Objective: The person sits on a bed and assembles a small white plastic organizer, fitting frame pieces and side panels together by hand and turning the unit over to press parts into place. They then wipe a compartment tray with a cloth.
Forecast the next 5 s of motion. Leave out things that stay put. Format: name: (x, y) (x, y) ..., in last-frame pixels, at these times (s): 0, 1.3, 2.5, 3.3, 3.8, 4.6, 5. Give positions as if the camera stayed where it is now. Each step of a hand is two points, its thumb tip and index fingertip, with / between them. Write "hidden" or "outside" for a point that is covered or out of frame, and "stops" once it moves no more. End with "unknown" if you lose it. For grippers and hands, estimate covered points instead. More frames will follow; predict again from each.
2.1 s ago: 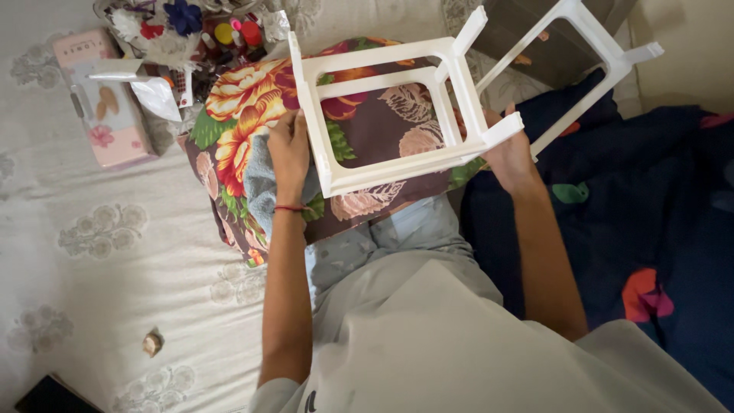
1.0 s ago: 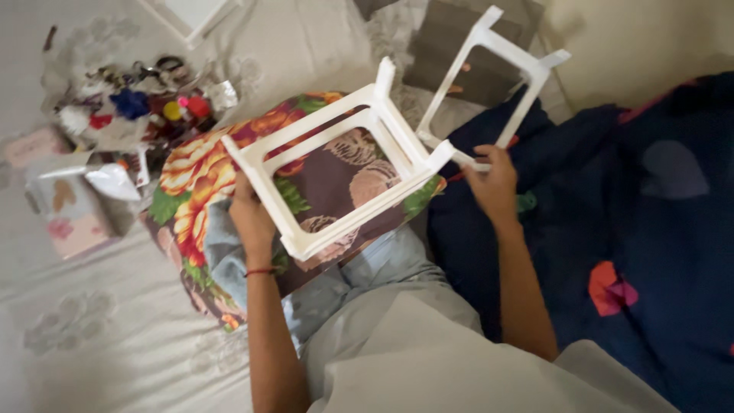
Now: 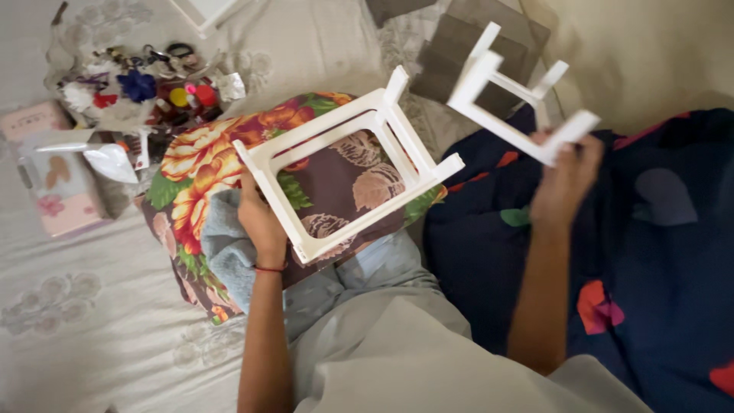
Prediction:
white two-tier plastic frame: (342, 174) (339, 175) (339, 175) (335, 166) (330, 167) (345, 156) (307, 150)
white single-tier plastic frame: (516, 101) (377, 167) (325, 154) (347, 151) (329, 149) (341, 135) (378, 85)
left hand: (274, 184)/(253, 162) (252, 151)/(249, 132) (231, 203)/(223, 175) (334, 244)/(316, 221) (339, 236)/(317, 220) (340, 230)/(317, 214) (339, 199)/(317, 174)
right hand: (566, 146)/(570, 135) (565, 94)/(537, 87) (325, 236)/(316, 210) (314, 254)/(319, 213) (326, 226)/(324, 194) (305, 205)/(295, 180) (425, 155)/(423, 115)

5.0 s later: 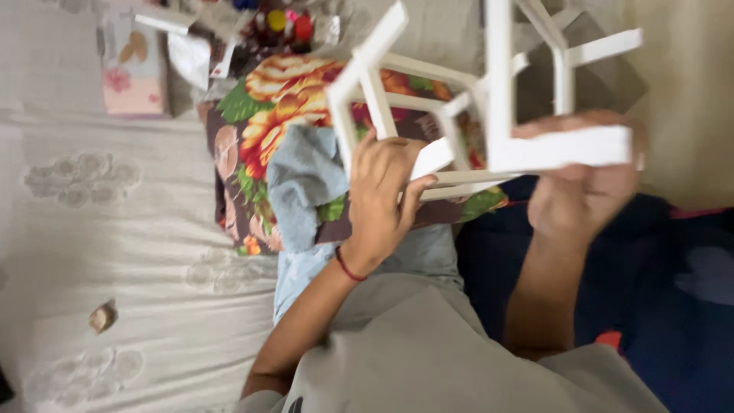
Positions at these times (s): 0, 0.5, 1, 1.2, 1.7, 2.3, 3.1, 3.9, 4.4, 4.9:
white two-tier plastic frame: (413, 120) (424, 71) (430, 93) (434, 97) (440, 106) (451, 105) (468, 116) (471, 118) (467, 120) (459, 126)
white single-tier plastic frame: (545, 80) (562, 63) (544, 87) (542, 91) (536, 118) (578, 127) (562, 125) (555, 129) (555, 131) (549, 141)
left hand: (435, 179)/(424, 147) (534, 167)/(546, 122) (545, 176)/(543, 134) (543, 169)/(545, 132) (530, 179)/(529, 140) (535, 187)/(539, 148) (557, 194)/(564, 155) (568, 194)/(576, 153) (561, 196)/(575, 155) (558, 202)/(559, 171)
right hand: (564, 164)/(570, 126) (639, 163)/(633, 128) (635, 164)/(620, 133) (634, 161)/(622, 128) (591, 169)/(590, 151) (602, 181)/(599, 160) (590, 200)/(587, 177) (592, 200)/(584, 187) (582, 203)/(577, 187) (560, 205)/(562, 190)

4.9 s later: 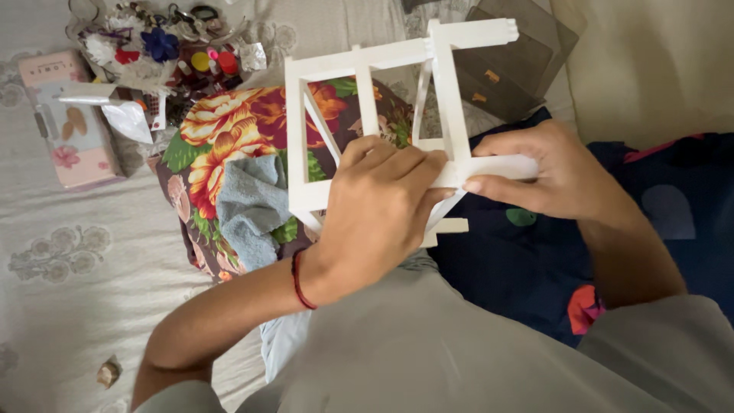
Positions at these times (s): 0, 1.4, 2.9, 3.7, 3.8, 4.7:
white two-tier plastic frame: (356, 138) (354, 133) (380, 177) (379, 172) (378, 174) (372, 169)
white single-tier plastic frame: (450, 128) (453, 126) (468, 167) (467, 167) (466, 166) (460, 164)
left hand: (449, 193)/(442, 164) (439, 212)/(392, 189) (444, 188)/(446, 148) (447, 185)/(444, 146) (446, 185)/(446, 145) (434, 181)/(431, 143)
right hand: (472, 187)/(473, 171) (474, 207)/(475, 184) (521, 166)/(520, 164) (518, 161)/(514, 160) (517, 162)/(515, 160) (504, 166)/(504, 159)

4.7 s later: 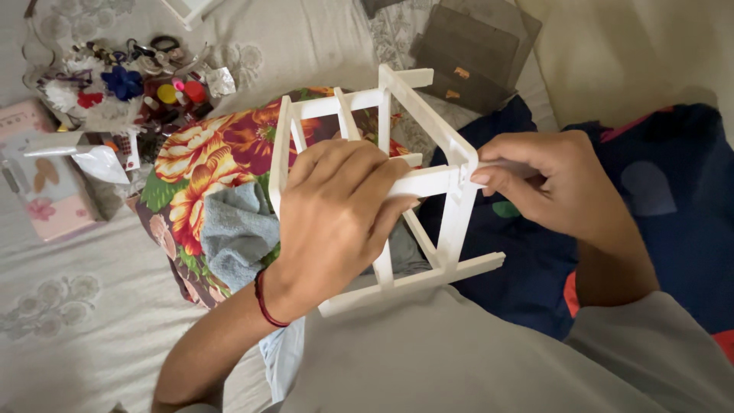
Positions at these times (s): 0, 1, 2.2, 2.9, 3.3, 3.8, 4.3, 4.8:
white two-tier plastic frame: (346, 197) (337, 198) (323, 209) (334, 225) (330, 224) (321, 213) stops
white single-tier plastic frame: (436, 174) (428, 175) (392, 178) (423, 196) (415, 192) (430, 191) (436, 198) (438, 199)
left hand: (409, 201)/(401, 165) (436, 198)/(430, 166) (333, 112)/(323, 99) (380, 149)/(355, 147) (391, 158)/(369, 156) (397, 228)/(382, 204) (389, 258)/(374, 216) (390, 273)/(376, 235)
right hand: (478, 172)/(478, 164) (443, 175)/(457, 167) (444, 239)/(429, 229) (468, 114)/(458, 119) (460, 131)/(455, 130) (480, 228)/(475, 191) (482, 263)/(484, 226) (471, 256)/(473, 221)

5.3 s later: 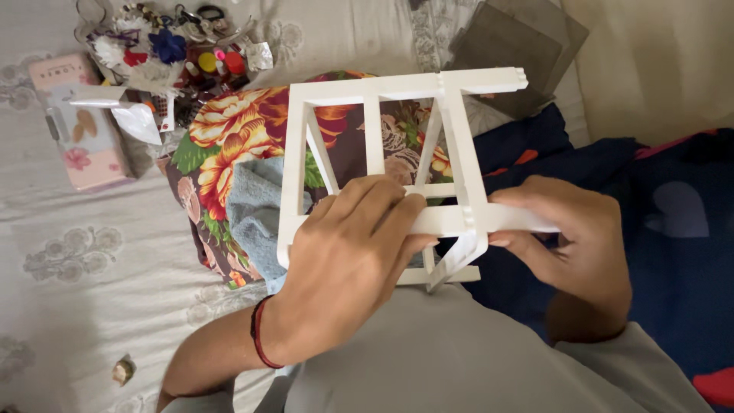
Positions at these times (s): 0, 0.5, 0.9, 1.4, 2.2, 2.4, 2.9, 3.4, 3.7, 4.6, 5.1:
white two-tier plastic frame: (358, 178) (363, 177) (364, 171) (342, 162) (359, 170) (356, 169) (327, 177) (383, 163) (391, 167) (384, 149) (370, 109)
white single-tier plastic frame: (456, 178) (455, 170) (470, 164) (441, 156) (449, 170) (449, 170) (427, 171) (412, 114) (414, 89) (395, 122) (369, 67)
light blue cloth: (256, 209) (256, 209) (256, 209) (256, 209) (256, 209) (256, 209) (256, 209) (256, 209) (256, 209) (256, 209) (255, 161)
left hand: (428, 243)/(415, 205) (448, 228)/(430, 201) (473, 209)/(450, 177) (382, 150)/(362, 72) (418, 173)/(419, 140) (422, 172)/(422, 137) (380, 153)/(360, 111) (291, 63)/(302, 78) (312, 95)/(321, 88) (286, 116)/(285, 93) (280, 202)/(265, 183)
right hand: (486, 234)/(492, 204) (490, 218)/(496, 186) (493, 203)/(498, 174) (434, 252)/(436, 220) (472, 163)/(486, 144) (465, 165)/(476, 145) (643, 114)/(587, 71) (504, 128)/(455, 124) (519, 131)/(466, 136) (458, 182)/(454, 161) (448, 120)/(446, 113)

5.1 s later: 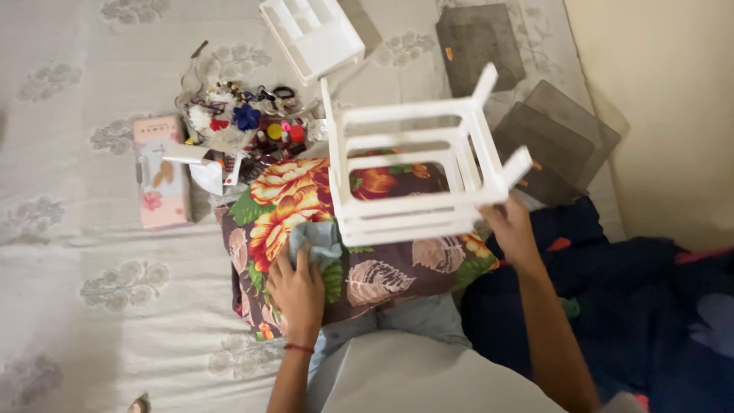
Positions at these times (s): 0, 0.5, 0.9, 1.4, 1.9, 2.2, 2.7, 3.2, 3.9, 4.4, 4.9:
white two-tier plastic frame: (407, 184) (393, 117) (395, 112) (411, 125) (401, 107) (394, 109) (394, 109) (394, 109) hidden hidden hidden
white single-tier plastic frame: (413, 155) (405, 76) (391, 81) (409, 97) (404, 73) (400, 62) (400, 62) hidden hidden hidden hidden
light blue cloth: (315, 243) (313, 203) (317, 208) (319, 214) (298, 35) (297, 59) (305, 86) (366, 359) (383, 274) (371, 280) (358, 279)
white compartment tray: (312, 32) (312, 32) (312, 32) (312, 32) (312, 32) (305, 32) (253, 52) (362, 245) (347, 236) stops
left hand: (316, 263)/(305, 245) (322, 244)/(308, 224) (322, 253)/(310, 236) (311, 249)/(299, 238) (289, 98)/(281, 76) (309, 87)/(309, 83) (264, 131)/(252, 122) (369, 332)/(371, 316) (365, 277)/(371, 257) (372, 283)/(376, 268) (369, 280)/(364, 277)
right hand: (482, 206)/(480, 198) (448, 100)/(446, 105) (445, 103)/(446, 95) (453, 118)/(457, 119) (431, 117)/(463, 112) (391, 159)/(415, 141) (394, 152)/(404, 141) (434, 246)/(424, 224) (411, 236)/(409, 223) stops

